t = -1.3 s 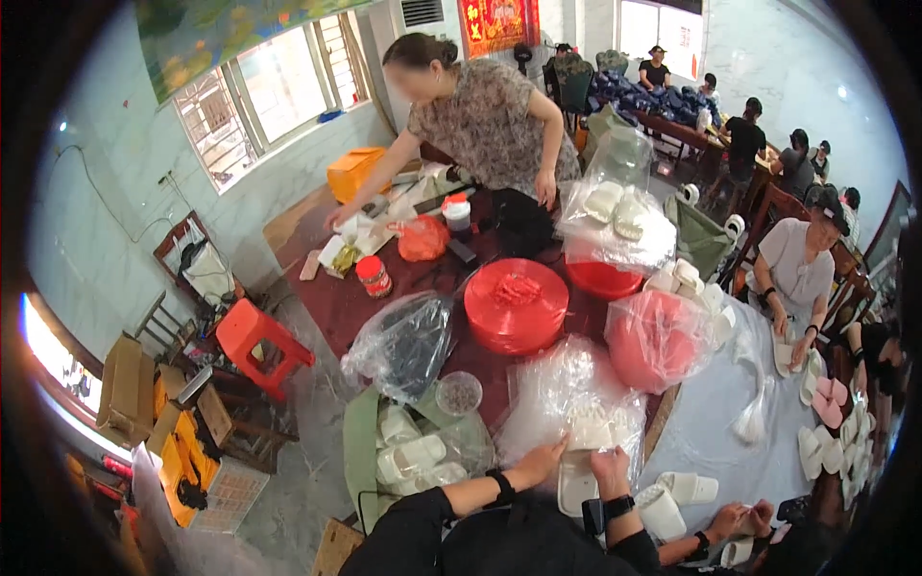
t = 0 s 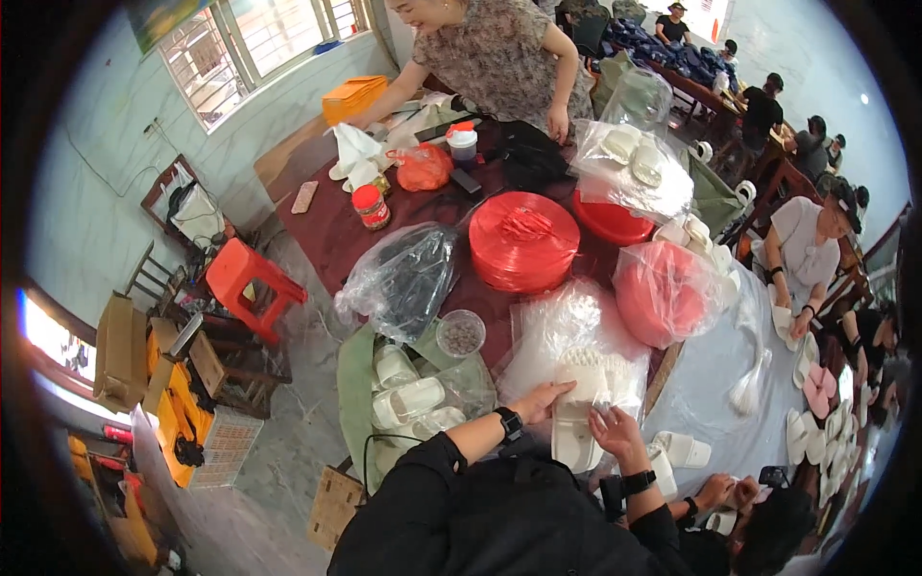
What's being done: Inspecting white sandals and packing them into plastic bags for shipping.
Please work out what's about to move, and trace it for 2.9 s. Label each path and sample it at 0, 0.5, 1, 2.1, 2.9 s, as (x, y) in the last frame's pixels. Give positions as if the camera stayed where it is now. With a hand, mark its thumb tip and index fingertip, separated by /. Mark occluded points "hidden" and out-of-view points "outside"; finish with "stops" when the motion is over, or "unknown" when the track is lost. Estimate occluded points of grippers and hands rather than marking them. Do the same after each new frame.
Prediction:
left hand: (572, 383)/(577, 390) (563, 395)/(569, 398) (561, 393)/(563, 397) (546, 423)/(549, 421) (513, 385)/(517, 378)
right hand: (615, 408)/(606, 406) (628, 412)/(613, 429) (614, 409)/(614, 415) (611, 435)/(610, 442) (638, 413)/(646, 409)

